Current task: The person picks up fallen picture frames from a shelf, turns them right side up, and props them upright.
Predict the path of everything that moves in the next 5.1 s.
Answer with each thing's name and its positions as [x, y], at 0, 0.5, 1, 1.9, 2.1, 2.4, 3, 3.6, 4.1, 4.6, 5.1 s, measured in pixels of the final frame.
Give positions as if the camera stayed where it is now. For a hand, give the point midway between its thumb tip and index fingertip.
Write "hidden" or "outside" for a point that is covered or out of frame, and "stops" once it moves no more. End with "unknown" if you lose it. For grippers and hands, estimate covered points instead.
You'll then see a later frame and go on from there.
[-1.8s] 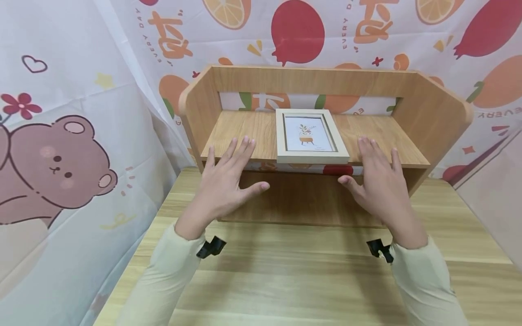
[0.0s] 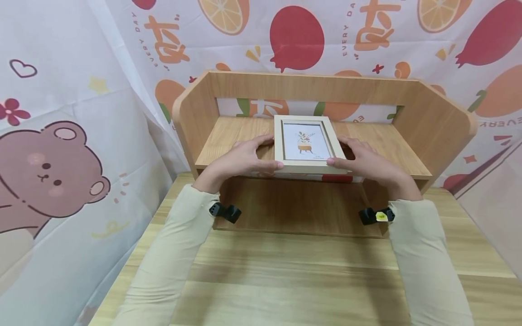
cream picture frame with plant print: [308, 143] [307, 143] [307, 143] [306, 130] [307, 128] [307, 122] [311, 112] [314, 110] [315, 110] stops
left hand: [265, 149] [266, 150] [262, 151] [261, 145] [260, 144] [261, 140] [262, 135] stops
right hand: [319, 149] [319, 150] [323, 152] [324, 143] [326, 142] [326, 137] [327, 132] [331, 133] [330, 134] [331, 135] [334, 134]

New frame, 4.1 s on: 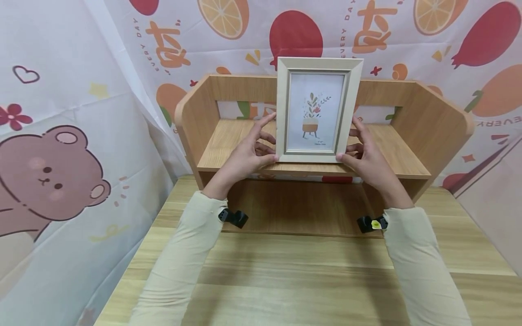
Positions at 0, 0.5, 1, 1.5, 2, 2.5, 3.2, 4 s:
left hand: [263, 136] [263, 137] [263, 138] [264, 140] [265, 142] [269, 143] stops

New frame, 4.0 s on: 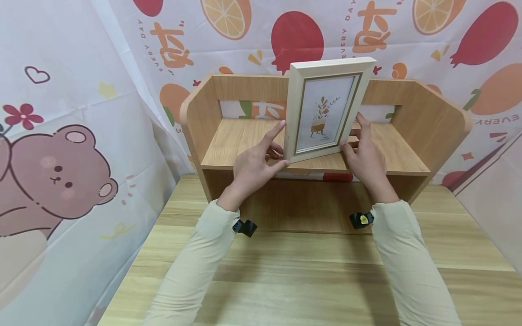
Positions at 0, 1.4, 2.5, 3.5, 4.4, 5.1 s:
cream picture frame with plant print: [325, 110] [326, 111] [326, 110] [331, 110] [338, 109] [340, 111]
left hand: [274, 143] [275, 144] [275, 145] [286, 148] [302, 149] [311, 151]
right hand: [336, 125] [343, 79] [294, 76] [303, 78] [321, 73] [329, 73]

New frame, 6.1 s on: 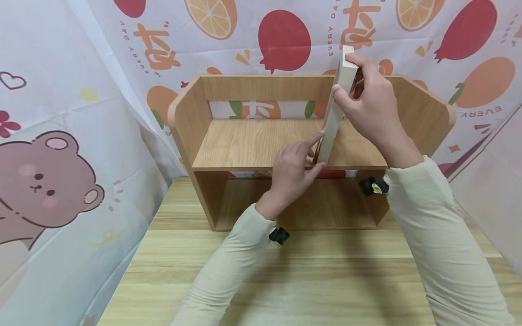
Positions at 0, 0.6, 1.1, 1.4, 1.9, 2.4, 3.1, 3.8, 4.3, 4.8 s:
cream picture frame with plant print: [336, 108] [335, 108] [331, 107] [328, 106] [323, 107] [318, 109] stops
left hand: [311, 148] [305, 141] [298, 141] [291, 139] [281, 139] [275, 141] [275, 142] [276, 141] [275, 138] [272, 135]
right hand: [328, 70] [327, 70] [322, 70] [318, 70] [305, 71] [295, 75] [295, 78] [294, 80] [291, 78] [288, 77]

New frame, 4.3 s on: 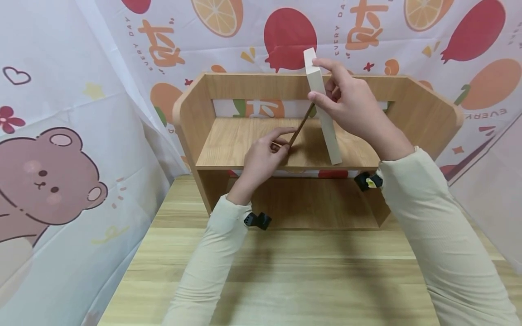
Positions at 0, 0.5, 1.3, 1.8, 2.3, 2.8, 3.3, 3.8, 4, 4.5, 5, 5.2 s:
cream picture frame with plant print: [323, 108] [322, 108] [319, 108] [319, 109] [319, 108] [315, 108] [312, 109] stops
left hand: [279, 137] [276, 134] [273, 131] [272, 130] [278, 133] [290, 140] [287, 140] [286, 140] [283, 139] [279, 139] [276, 137] [274, 136]
right hand: [298, 77] [294, 76] [291, 73] [289, 73] [288, 71] [282, 72] [274, 71] [269, 70] [266, 67] [270, 60] [279, 59] [288, 57]

